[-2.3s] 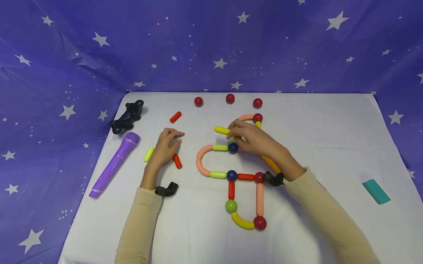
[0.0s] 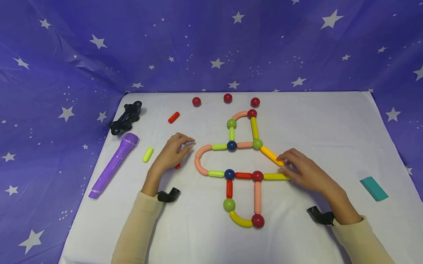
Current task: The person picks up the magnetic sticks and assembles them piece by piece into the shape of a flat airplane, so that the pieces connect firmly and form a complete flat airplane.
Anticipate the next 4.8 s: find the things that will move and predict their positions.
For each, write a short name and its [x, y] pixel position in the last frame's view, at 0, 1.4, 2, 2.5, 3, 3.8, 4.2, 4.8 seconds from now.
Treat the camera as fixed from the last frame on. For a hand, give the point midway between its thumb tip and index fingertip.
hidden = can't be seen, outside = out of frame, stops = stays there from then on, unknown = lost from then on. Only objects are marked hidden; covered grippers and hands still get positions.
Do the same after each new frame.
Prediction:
red magnetic ball: [255, 103] [255, 103] [254, 102] [266, 111] [290, 143] [293, 168] stops
left hand: [192, 145] [207, 151] stops
right hand: [279, 168] [276, 150] [255, 107] [264, 113] [287, 146] [288, 171] [283, 169] [284, 171]

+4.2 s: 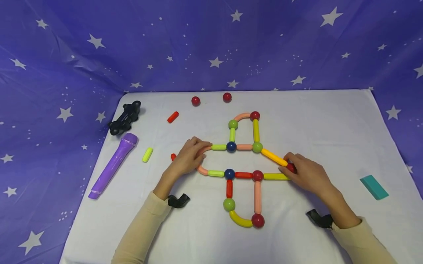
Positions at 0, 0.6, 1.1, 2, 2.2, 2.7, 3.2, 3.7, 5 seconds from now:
right hand: [282, 168] [284, 171] [285, 179] [286, 180] [285, 181] [285, 179] stops

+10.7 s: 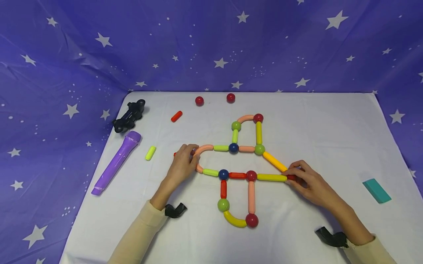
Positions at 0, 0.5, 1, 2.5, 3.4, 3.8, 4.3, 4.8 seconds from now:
left hand: [198, 153] [202, 149] [208, 148] [201, 173] [202, 162] stops

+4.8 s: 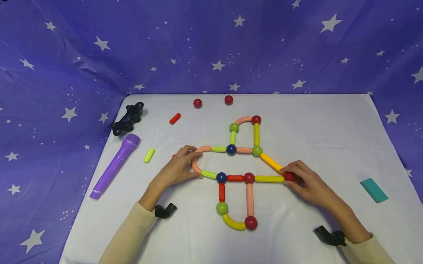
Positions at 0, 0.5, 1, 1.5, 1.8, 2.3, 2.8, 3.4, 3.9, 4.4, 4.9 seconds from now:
short red magnetic stick: [174, 157] [174, 157] [174, 157] [174, 157] [174, 157] [174, 157] [174, 157] [174, 157] [177, 161] [199, 144] [242, 141]
left hand: [201, 167] [201, 167] [213, 168] [241, 181] [241, 182] [241, 182] [238, 181] [223, 171] [178, 155] [201, 144] [240, 144]
right hand: [283, 180] [283, 177] [284, 176] [279, 172] [277, 171] [277, 170] [279, 172] [287, 176] [290, 177] [292, 178] [296, 181]

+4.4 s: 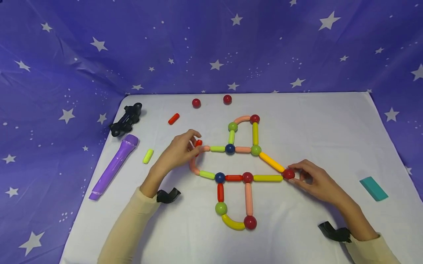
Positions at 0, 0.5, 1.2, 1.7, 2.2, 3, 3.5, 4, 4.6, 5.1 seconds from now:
short red magnetic stick: [197, 144] [238, 141] [210, 145] [193, 157] [193, 158] [194, 159] [194, 159] [194, 159] [263, 150] [293, 158]
left hand: [200, 144] [239, 144] [210, 146] [193, 158] [193, 161] [194, 161] [194, 161] [194, 161] [264, 150] [295, 159]
right hand: [292, 177] [295, 180] [292, 179] [289, 175] [282, 175] [277, 180] [277, 178] [277, 177] [297, 174] [304, 173]

